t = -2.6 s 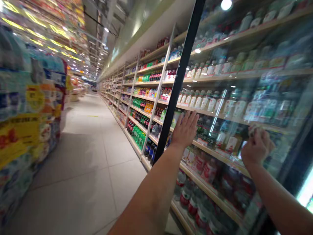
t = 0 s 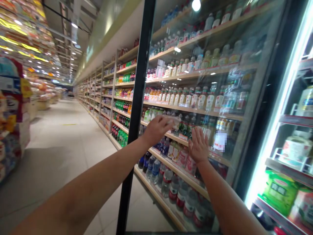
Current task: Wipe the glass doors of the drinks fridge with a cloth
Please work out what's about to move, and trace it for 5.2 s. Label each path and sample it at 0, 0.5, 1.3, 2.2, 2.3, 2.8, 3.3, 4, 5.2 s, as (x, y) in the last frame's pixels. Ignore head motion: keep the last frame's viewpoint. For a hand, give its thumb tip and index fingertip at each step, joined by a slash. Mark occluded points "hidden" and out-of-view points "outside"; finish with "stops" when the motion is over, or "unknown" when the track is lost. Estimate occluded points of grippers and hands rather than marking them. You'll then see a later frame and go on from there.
small white cloth: (173, 122) (171, 129) (174, 123) (177, 131) (176, 120) (176, 110) (171, 101) (178, 134) (166, 122)
left hand: (169, 125)/(174, 122) (167, 129)/(174, 127) (170, 126)/(174, 122) (173, 132)/(178, 130) (173, 124)/(178, 121) (173, 114)/(178, 109) (168, 107)/(173, 102) (176, 137)/(180, 136) (162, 129)/(166, 125)
right hand: (190, 140)/(192, 129) (190, 140)/(193, 130) (189, 141)/(193, 130) (190, 141)/(193, 131) (190, 141)/(193, 131) (190, 140)/(193, 130) (190, 141)/(193, 130) (212, 129)/(220, 119) (212, 129)/(221, 120)

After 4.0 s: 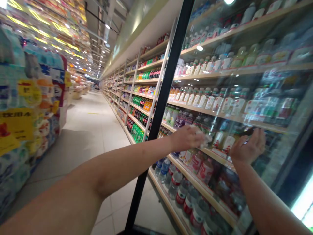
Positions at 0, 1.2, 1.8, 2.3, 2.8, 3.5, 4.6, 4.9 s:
small white cloth: (203, 136) (191, 122) (190, 138) (199, 120) (195, 108) (199, 118) (204, 113) (209, 119)
left hand: (200, 140)/(204, 140) (186, 129)/(191, 125) (188, 142)/(193, 141) (192, 126)/(201, 122) (191, 114)/(197, 108) (191, 120)/(199, 116) (198, 118)/(205, 113) (199, 123)/(208, 119)

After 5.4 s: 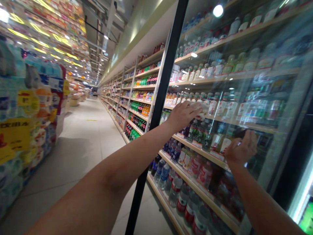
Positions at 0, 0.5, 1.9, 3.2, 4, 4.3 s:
small white cloth: (201, 110) (205, 146) (191, 127) (199, 116) (213, 124) (230, 121)
left hand: (194, 117)/(201, 112) (197, 146)/(204, 143) unknown
right hand: (238, 140)/(249, 130) (213, 143)/(218, 130) (190, 132)/(186, 123) (199, 119)/(195, 109) (212, 125)/(209, 116) (224, 122)/(224, 113)

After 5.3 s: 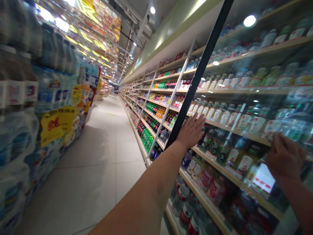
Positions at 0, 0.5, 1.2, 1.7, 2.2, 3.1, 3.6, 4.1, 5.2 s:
small white cloth: (277, 139) (278, 122) (247, 116) (246, 112) (221, 139) (217, 145) (221, 148) (217, 148) (228, 124)
right hand: (270, 143)/(271, 132) (274, 125)/(272, 119) (245, 118)/(243, 111) (241, 117)/(241, 110) (219, 145)/(213, 135) (216, 153)/(209, 144) (215, 154)/(208, 145) (213, 154)/(208, 145) (224, 130)/(219, 118)

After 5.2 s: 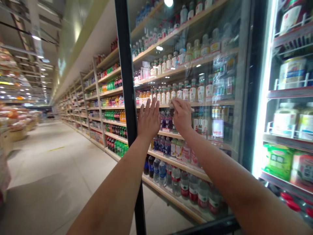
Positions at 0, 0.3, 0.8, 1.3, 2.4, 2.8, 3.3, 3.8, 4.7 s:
small white cloth: (177, 104) (172, 113) (176, 110) (184, 106) (202, 118) (215, 119) (219, 122) (222, 136) (199, 108)
right hand: (176, 111)/(168, 102) (173, 116)/(165, 107) (178, 116)/(169, 110) (185, 115)/(177, 108) (203, 122)/(197, 118) (212, 124)/(209, 118) (216, 126)/(214, 121) (219, 138)/(216, 134) (199, 110)/(194, 105)

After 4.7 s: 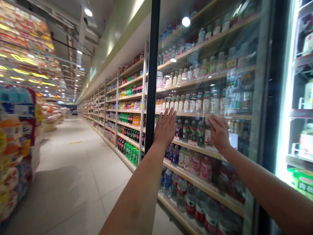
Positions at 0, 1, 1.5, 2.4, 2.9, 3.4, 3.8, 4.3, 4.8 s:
small white cloth: (213, 120) (191, 116) (183, 123) (188, 123) (187, 120) (188, 119) (189, 121) (196, 121) (202, 112)
left hand: (175, 124)/(176, 111) (175, 124)/(176, 112) (177, 131)/(184, 121) (183, 123)/(187, 117) (180, 119)/(185, 114) (180, 118)/(185, 113) (184, 120)/(188, 115) (188, 117)/(194, 112) (195, 112)/(199, 108)
right hand: (214, 122)/(209, 116) (191, 121)/(183, 115) (183, 126)/(182, 115) (205, 138)/(208, 127) stops

